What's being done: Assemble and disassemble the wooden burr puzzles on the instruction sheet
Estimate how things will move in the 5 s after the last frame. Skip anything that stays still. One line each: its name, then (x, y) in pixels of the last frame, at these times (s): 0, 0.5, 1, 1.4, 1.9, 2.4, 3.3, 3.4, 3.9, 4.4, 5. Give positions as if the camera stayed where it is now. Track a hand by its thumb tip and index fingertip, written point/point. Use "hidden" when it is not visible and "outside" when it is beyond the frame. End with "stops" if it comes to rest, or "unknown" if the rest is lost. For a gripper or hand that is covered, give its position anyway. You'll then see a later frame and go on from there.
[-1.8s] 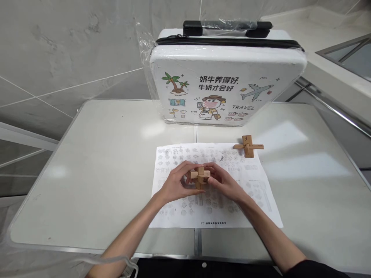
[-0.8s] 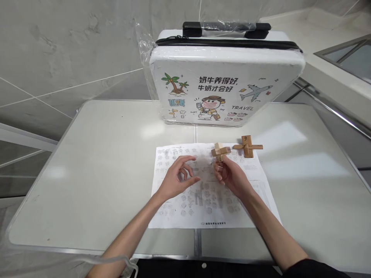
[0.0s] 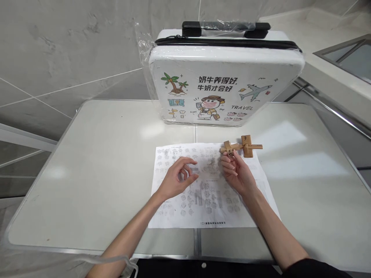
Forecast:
left hand: (199, 174)/(198, 166) (198, 172)/(198, 171) (199, 171)/(196, 175) (199, 172)/(196, 175) (199, 172)/(196, 175) (198, 172)/(196, 174) (200, 172)/(197, 174) (200, 172)/(197, 174) (198, 169)/(195, 173) (195, 169)/(192, 173) (193, 169)/(191, 174)
right hand: (233, 149)/(228, 155) (210, 165)/(210, 169) (207, 167)/(208, 172) (207, 167)/(208, 173) (207, 166)/(207, 172) (207, 167)/(207, 172) (209, 168)/(207, 172) (209, 168)/(207, 172) (209, 166)/(207, 172) (208, 165)/(207, 171) (206, 164)/(206, 170)

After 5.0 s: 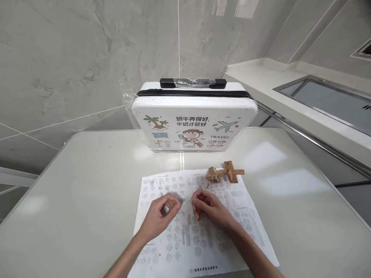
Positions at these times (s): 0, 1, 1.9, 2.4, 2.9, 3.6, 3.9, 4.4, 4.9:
large brown wooden cross puzzle: (231, 171) (231, 171) (230, 171) (230, 170) (211, 190) (193, 198) (195, 200) (197, 189) (199, 186)
left hand: (181, 204)/(179, 209) (179, 203)/(178, 208) (190, 199)/(187, 205) (178, 186)/(179, 195) (192, 208)/(194, 184) (203, 226)/(194, 181) (207, 231)/(199, 185) (196, 206)/(196, 186) (185, 195)/(182, 195)
right hand: (193, 199)/(194, 204) (223, 182)/(223, 196) (232, 174)/(232, 187) (231, 173)/(230, 183) (201, 199)/(202, 208) (202, 195)/(204, 211) (201, 197)/(196, 207) (203, 192)/(202, 205) (204, 190)/(203, 202)

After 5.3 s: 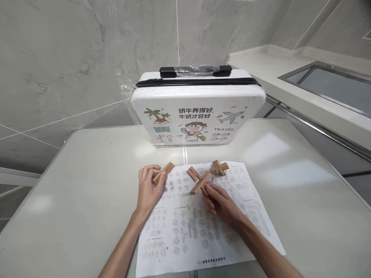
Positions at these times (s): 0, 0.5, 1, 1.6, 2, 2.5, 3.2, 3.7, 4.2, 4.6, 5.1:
large brown wooden cross puzzle: (200, 183) (199, 184) (199, 185) (192, 198) (193, 201) (199, 201) (200, 200) hidden hidden hidden hidden
flat brown slotted piece: hidden hidden hidden hidden hidden hidden hidden (198, 194) (202, 193) (199, 195) (184, 189)
left hand: (165, 172)/(163, 176) (161, 175)/(159, 179) (160, 176)/(155, 180) (181, 186)/(184, 185) (185, 187)/(187, 191) (187, 188)/(190, 195) (185, 186)/(189, 193) (184, 186)/(183, 187) (189, 192)/(188, 188) (189, 194)/(191, 190) (185, 191)/(187, 184)
right hand: (206, 186)/(207, 198) (205, 188)/(207, 199) (205, 189)/(207, 199) (199, 199)/(205, 212) (199, 211)/(193, 200) (204, 208)/(203, 202) (207, 201)/(205, 195) (199, 193)/(200, 181) (204, 191)/(203, 182) (202, 192)/(200, 185) (201, 196)/(193, 191)

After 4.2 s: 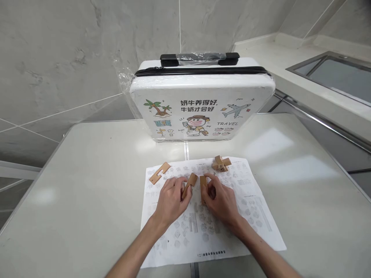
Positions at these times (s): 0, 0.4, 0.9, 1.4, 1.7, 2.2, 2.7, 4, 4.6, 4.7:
small light wooden burr puzzle: (220, 164) (220, 164) (220, 164) (220, 164) (220, 164) (212, 173) (195, 199) (195, 188) (199, 178) (199, 178)
flat brown C-notched piece: (189, 185) (191, 182) (182, 181) (172, 180) (166, 179) stops
flat brown slotted piece: (204, 188) (200, 191) (185, 185) (177, 175) stops
small light notched block: hidden hidden hidden hidden hidden hidden hidden (195, 198) (190, 193) (187, 189)
left hand: (189, 186)/(188, 183) (190, 189)/(192, 185) (186, 186)/(188, 179) (178, 184)/(183, 176) (186, 189)/(192, 185) (192, 191)/(193, 182) (200, 212)/(202, 188) (195, 206)/(194, 180) (189, 198)/(195, 173) (189, 196)/(193, 171)
right hand: (205, 186)/(204, 177) (203, 187)/(201, 180) (202, 191)/(194, 186) (205, 184)/(202, 182) (223, 165)/(212, 173) (210, 180)/(210, 195) (201, 207)/(199, 222) (202, 192)/(200, 189) (205, 187)/(202, 185) (204, 187)/(202, 185)

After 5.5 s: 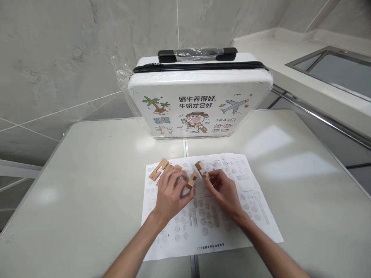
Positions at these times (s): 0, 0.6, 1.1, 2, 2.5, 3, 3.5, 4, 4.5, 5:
flat brown C-notched piece: (159, 169) (159, 169) (159, 169) (151, 169) stops
small light notched block: (192, 180) (194, 182) (189, 178) (176, 177) (175, 174) stops
small light notched block: (201, 169) (203, 177) (194, 184) (182, 172) stops
left hand: (190, 185)/(188, 188) (194, 188)/(189, 193) (192, 192)/(201, 180) (186, 180)/(181, 165) (202, 205)/(194, 213) (201, 205)/(194, 212) (201, 204)/(194, 211) (202, 205)/(196, 212) (205, 215)/(195, 219) (148, 181)/(143, 188)
right hand: (205, 179)/(207, 179) (204, 184)/(210, 187) (196, 192)/(199, 193) (198, 188)/(199, 190) stops

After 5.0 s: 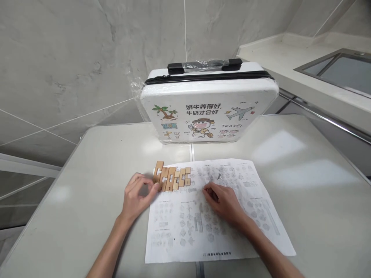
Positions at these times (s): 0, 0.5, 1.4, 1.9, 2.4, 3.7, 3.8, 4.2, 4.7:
flat brown C-notched piece: (158, 171) (158, 172) (159, 182) (153, 186) (148, 195) (207, 178) (206, 177) (210, 184) (201, 191)
flat brown C-notched piece: (163, 178) (163, 178) (164, 182) (157, 186) (153, 195) (218, 184) (218, 183) (219, 173) (212, 179)
flat brown slotted piece: (170, 179) (170, 179) (170, 180) (164, 184) (162, 194) (225, 189) (225, 188) (224, 189) (219, 190)
left hand: (156, 183)/(152, 189) (169, 196)/(161, 159) (172, 194)/(171, 167) (166, 196)/(162, 171) (165, 207)/(158, 179) (214, 194)/(210, 204) (214, 194)/(209, 201) (213, 196)/(209, 197) (203, 192)/(202, 194)
right hand: (205, 190)/(205, 195) (205, 191)/(205, 196) (204, 191)/(205, 195) (204, 191)/(205, 195) (203, 193)/(204, 197) (223, 176)/(205, 173) (224, 176)/(205, 173) (224, 175)/(211, 167) (220, 175)/(204, 171)

